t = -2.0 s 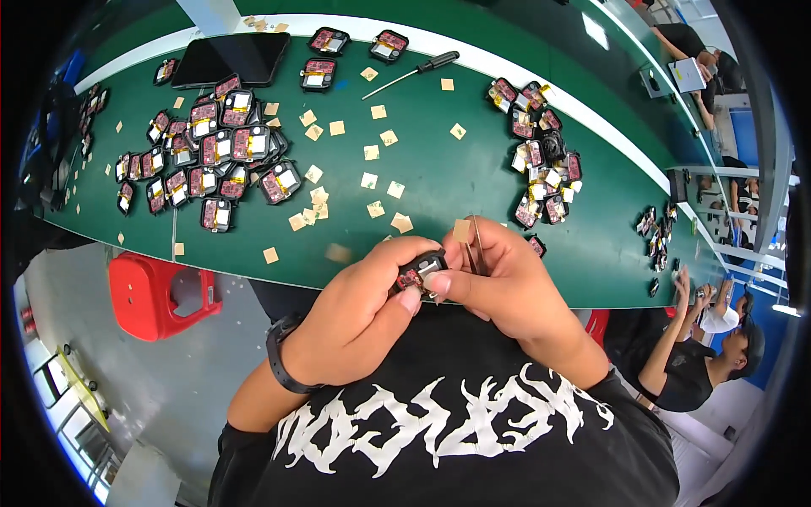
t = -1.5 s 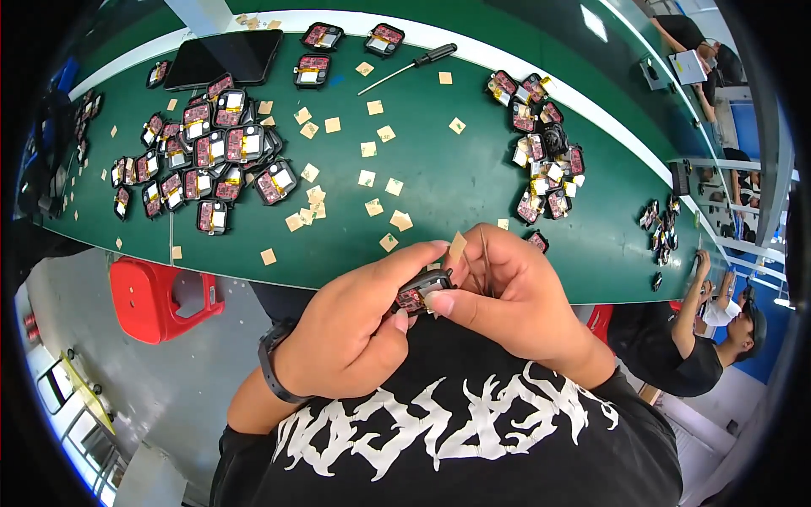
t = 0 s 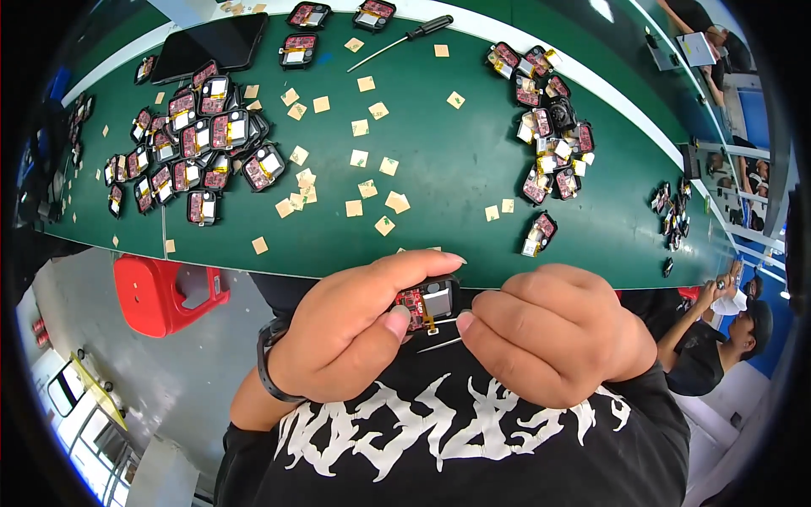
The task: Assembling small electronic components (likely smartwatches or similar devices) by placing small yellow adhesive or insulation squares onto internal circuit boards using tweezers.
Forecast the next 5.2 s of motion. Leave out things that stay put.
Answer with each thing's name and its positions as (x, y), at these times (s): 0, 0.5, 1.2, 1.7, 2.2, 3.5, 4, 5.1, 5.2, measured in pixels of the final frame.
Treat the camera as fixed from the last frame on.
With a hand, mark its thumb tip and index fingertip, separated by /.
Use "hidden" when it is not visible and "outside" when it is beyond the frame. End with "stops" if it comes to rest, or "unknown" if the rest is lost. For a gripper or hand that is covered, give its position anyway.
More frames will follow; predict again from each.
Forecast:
metal tweezers: (446, 335) (442, 330) (549, 238) (547, 238) (521, 238) (466, 220) (443, 227) (453, 229) (455, 228)
black device with red circuit board: (427, 302) (427, 300) (381, 271) (385, 271) (350, 228) hidden hidden hidden hidden
black device with red circuit board: (540, 233) (540, 233) (540, 233) (543, 236) (521, 231) (423, 222) (419, 221) stops
left hand: (397, 314)/(445, 257) (397, 306)/(444, 257) (371, 284)/(393, 242) (357, 304)/(390, 232) (332, 248)/(340, 194) (414, 238)/(424, 199) (403, 233)/(412, 214) (400, 225)/(405, 212) (400, 225)/(405, 212)
right hand: (489, 336)/(479, 320) (491, 334)/(485, 315) (546, 249)/(551, 231) (524, 255)/(553, 216) (515, 249)/(534, 207) (470, 234)/(467, 233) (435, 241)/(445, 254) (433, 243)/(459, 247) (434, 244)/(460, 247)

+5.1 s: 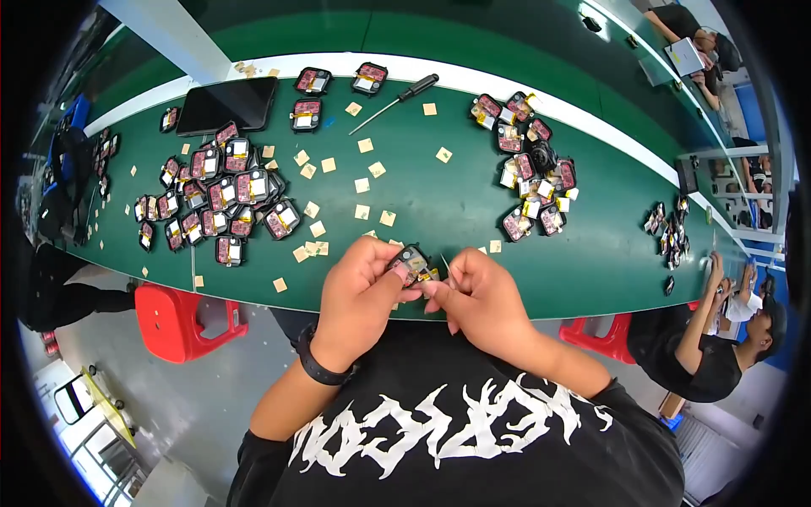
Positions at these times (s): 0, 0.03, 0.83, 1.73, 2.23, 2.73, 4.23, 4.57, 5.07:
metal tweezers: (447, 269) (449, 268) (439, 255) (435, 271) (456, 256) (449, 259) (475, 294) (437, 316) (430, 323)
black device with red circuit board: (408, 266) (409, 266) (412, 269) (413, 266) (413, 267) (415, 267) (412, 277) (418, 279) (428, 282)
left hand: (400, 267)/(404, 256) (401, 267)/(404, 255) (413, 275)/(412, 254) (414, 274)/(411, 258) (409, 282)/(413, 256) (413, 283)/(420, 255) (395, 300)/(415, 256) (398, 299)/(420, 252) (402, 303)/(432, 264)
right hand: (430, 282)/(453, 284) (431, 283)/(454, 285) (430, 284)/(433, 272) (434, 278)/(436, 271) (423, 264)/(436, 268) (420, 269)/(432, 270) (456, 299)/(483, 298) (446, 312)/(442, 296) (444, 315)/(430, 296)

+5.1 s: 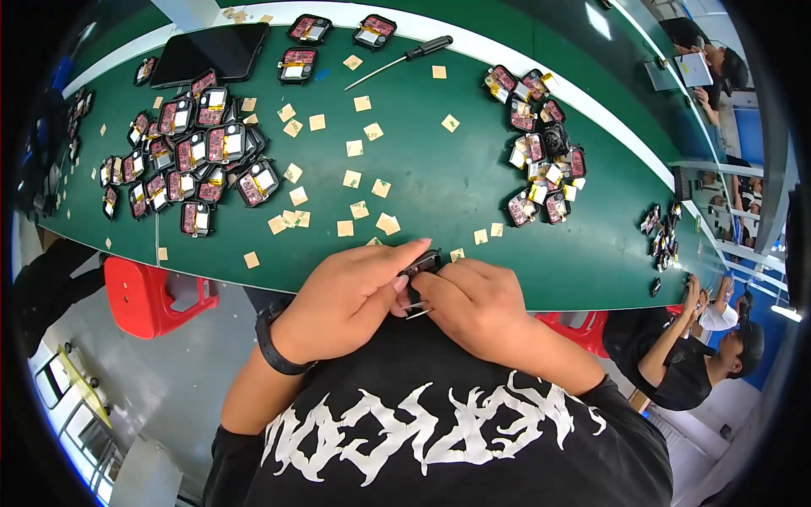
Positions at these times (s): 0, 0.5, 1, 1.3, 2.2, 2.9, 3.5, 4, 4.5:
metal tweezers: (419, 311) (420, 309) (451, 368) (436, 373) hidden (494, 237) (456, 217) (435, 222) (440, 223)
black device with red circuit board: (421, 265) (414, 255) (423, 303) (422, 308) (236, 198) (185, 147) stops
black device with red circuit board: (521, 208) (521, 208) (521, 208) (521, 208) (530, 204) (474, 225) (399, 221) (390, 216) (390, 221)
left hand: (390, 287)/(427, 244) (395, 269)/(420, 238) (388, 320)/(420, 275) (387, 329)/(419, 281) (227, 210)/(224, 179) (344, 217)/(325, 162) (388, 228)/(401, 204) (379, 219)/(392, 201) (378, 223)/(391, 205)
right hand: (435, 302)/(422, 280) (429, 294)/(425, 279) (443, 327)/(439, 321) (436, 327)/(430, 323) (539, 238)/(531, 198) (486, 245)/(476, 199) (459, 230)/(458, 226) (427, 245)/(431, 237) (419, 245)/(431, 242)

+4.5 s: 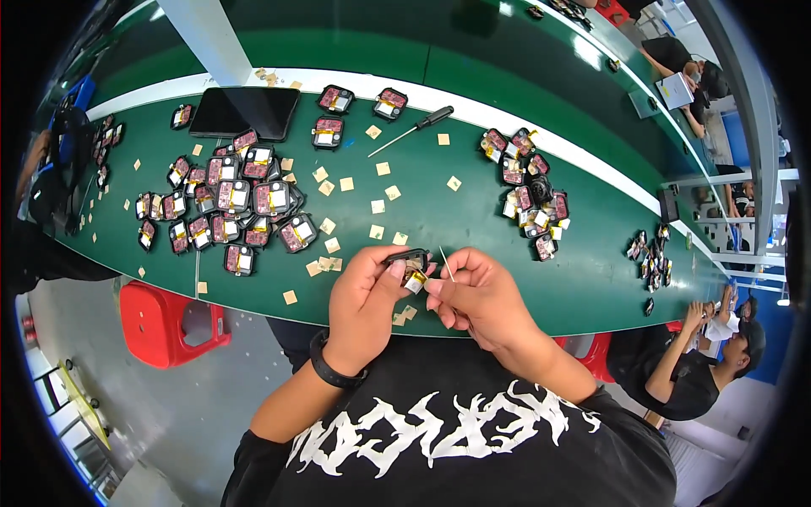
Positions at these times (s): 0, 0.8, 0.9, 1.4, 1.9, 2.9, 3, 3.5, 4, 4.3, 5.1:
metal tweezers: (447, 265) (434, 283) (436, 279) (430, 276) (444, 252) (459, 266) (458, 270) (452, 284) (500, 337) (461, 395) (425, 378)
black device with red circuit board: (408, 265) (403, 266) (403, 269) (404, 269) (401, 267) (420, 281) (418, 283) (417, 301) (421, 326) (425, 326) (420, 319)
yellow adhesive backing square: hidden hidden hidden hidden (442, 245) (453, 254) (455, 257) (444, 276) (478, 334) (444, 399) (404, 377)
left hand: (397, 267)/(407, 251) (403, 274)/(406, 250) (405, 276)/(406, 252) (406, 278)/(405, 258) (404, 280)/(407, 262) (415, 296)/(414, 260) (416, 298)/(416, 267) (411, 315)/(418, 286) (402, 342)/(425, 299) (403, 343)/(427, 300) (399, 337)/(415, 307)
right hand: (431, 284)/(440, 281) (427, 289)/(424, 273) (429, 287)/(427, 274) (424, 282)/(423, 276) (415, 274)/(421, 271) (428, 277)/(433, 279) (427, 281)/(432, 286) (426, 302)/(438, 314) (460, 346)/(471, 324) (461, 361)/(444, 345) (432, 346)/(436, 346)

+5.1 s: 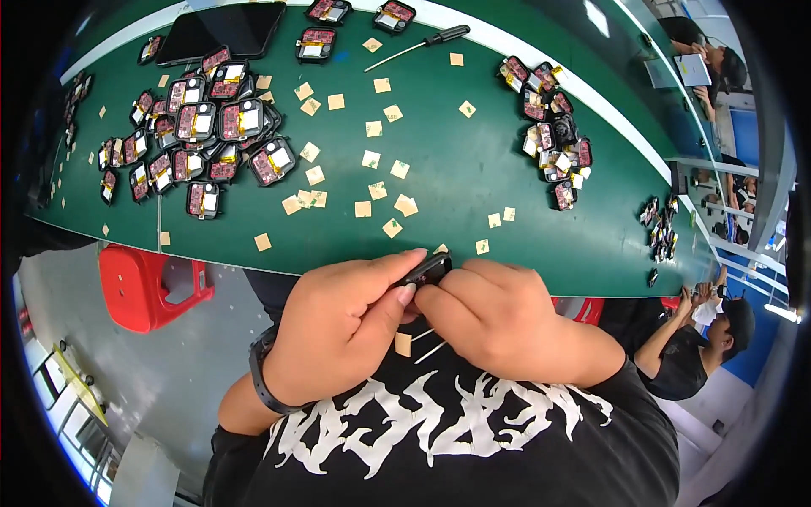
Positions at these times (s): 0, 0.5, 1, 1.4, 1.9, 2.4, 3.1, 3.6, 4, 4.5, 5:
metal tweezers: (428, 345) (509, 347) (500, 340) (485, 334) (568, 232) (567, 227) (495, 231) (460, 243) (463, 229) (488, 230) (486, 229)
black device with red circuit board: (426, 271) (430, 296) (426, 300) (418, 302) (313, 217) (172, 116) (202, 122) stops
black device with red circuit board: (564, 194) (564, 194) (564, 194) (564, 194) (564, 194) (552, 208) (435, 223) (433, 220) (441, 227) (452, 234) (435, 230)
yellow adhesive backing square: (403, 343) (490, 354) (476, 345) (461, 340) (561, 216) (562, 212) hidden hidden hidden hidden hidden
yellow adhesive backing square: hidden hidden hidden hidden hidden hidden (437, 217) (431, 215) (450, 215) (473, 214) (473, 219)
left hand: (397, 293)/(419, 255) (387, 312)/(429, 258) (404, 319)/(433, 261) (407, 312)/(424, 274) (295, 219)/(299, 197) (184, 107)/(162, 89) (423, 233)/(424, 207) (414, 236)/(419, 223) (412, 245)/(429, 235) (433, 243)/(449, 227) (431, 242)/(432, 211)
right hand: (437, 306)/(444, 306) (453, 311)/(469, 288) (446, 320)/(457, 275) (436, 328)/(448, 277) (528, 229)/(549, 207) (536, 218)/(562, 206) (483, 227)/(480, 254) (455, 259)/(449, 256) (449, 241)/(458, 243) (474, 238)/(487, 231) (463, 242)/(462, 210)

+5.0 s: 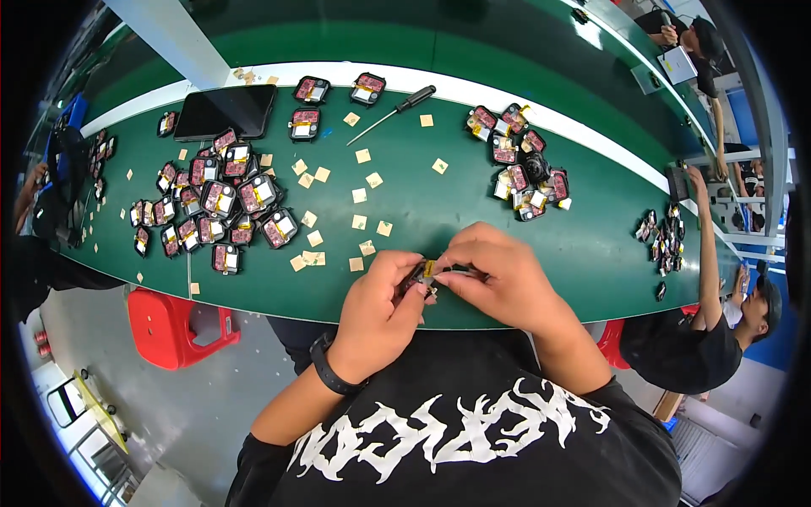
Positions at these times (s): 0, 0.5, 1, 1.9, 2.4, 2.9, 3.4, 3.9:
metal tweezers: (464, 271) (456, 290) (468, 282) (470, 256) (458, 257) (515, 247) hidden hidden
black device with red circuit board: (417, 276) (409, 276) (413, 280) (418, 277) (410, 278) (416, 281) (414, 296) (410, 335)
yellow adhesive backing square: (455, 262) (455, 266) (455, 271) (468, 234) (452, 241) (520, 230) hidden hidden
left hand: (418, 286)/(418, 260) (414, 284)/(419, 256) (416, 287)/(420, 262) (415, 290)/(420, 264) (411, 282)/(418, 258) (417, 289)/(426, 258) (403, 311)/(418, 264) (386, 357)/(421, 299)
right hand: (445, 284)/(440, 257) (447, 292)/(438, 273) (436, 289)/(439, 283) (430, 273)/(437, 269) (427, 266)/(432, 263) (498, 245)/(494, 251) (494, 287)/(517, 300) (486, 326)/(497, 314)

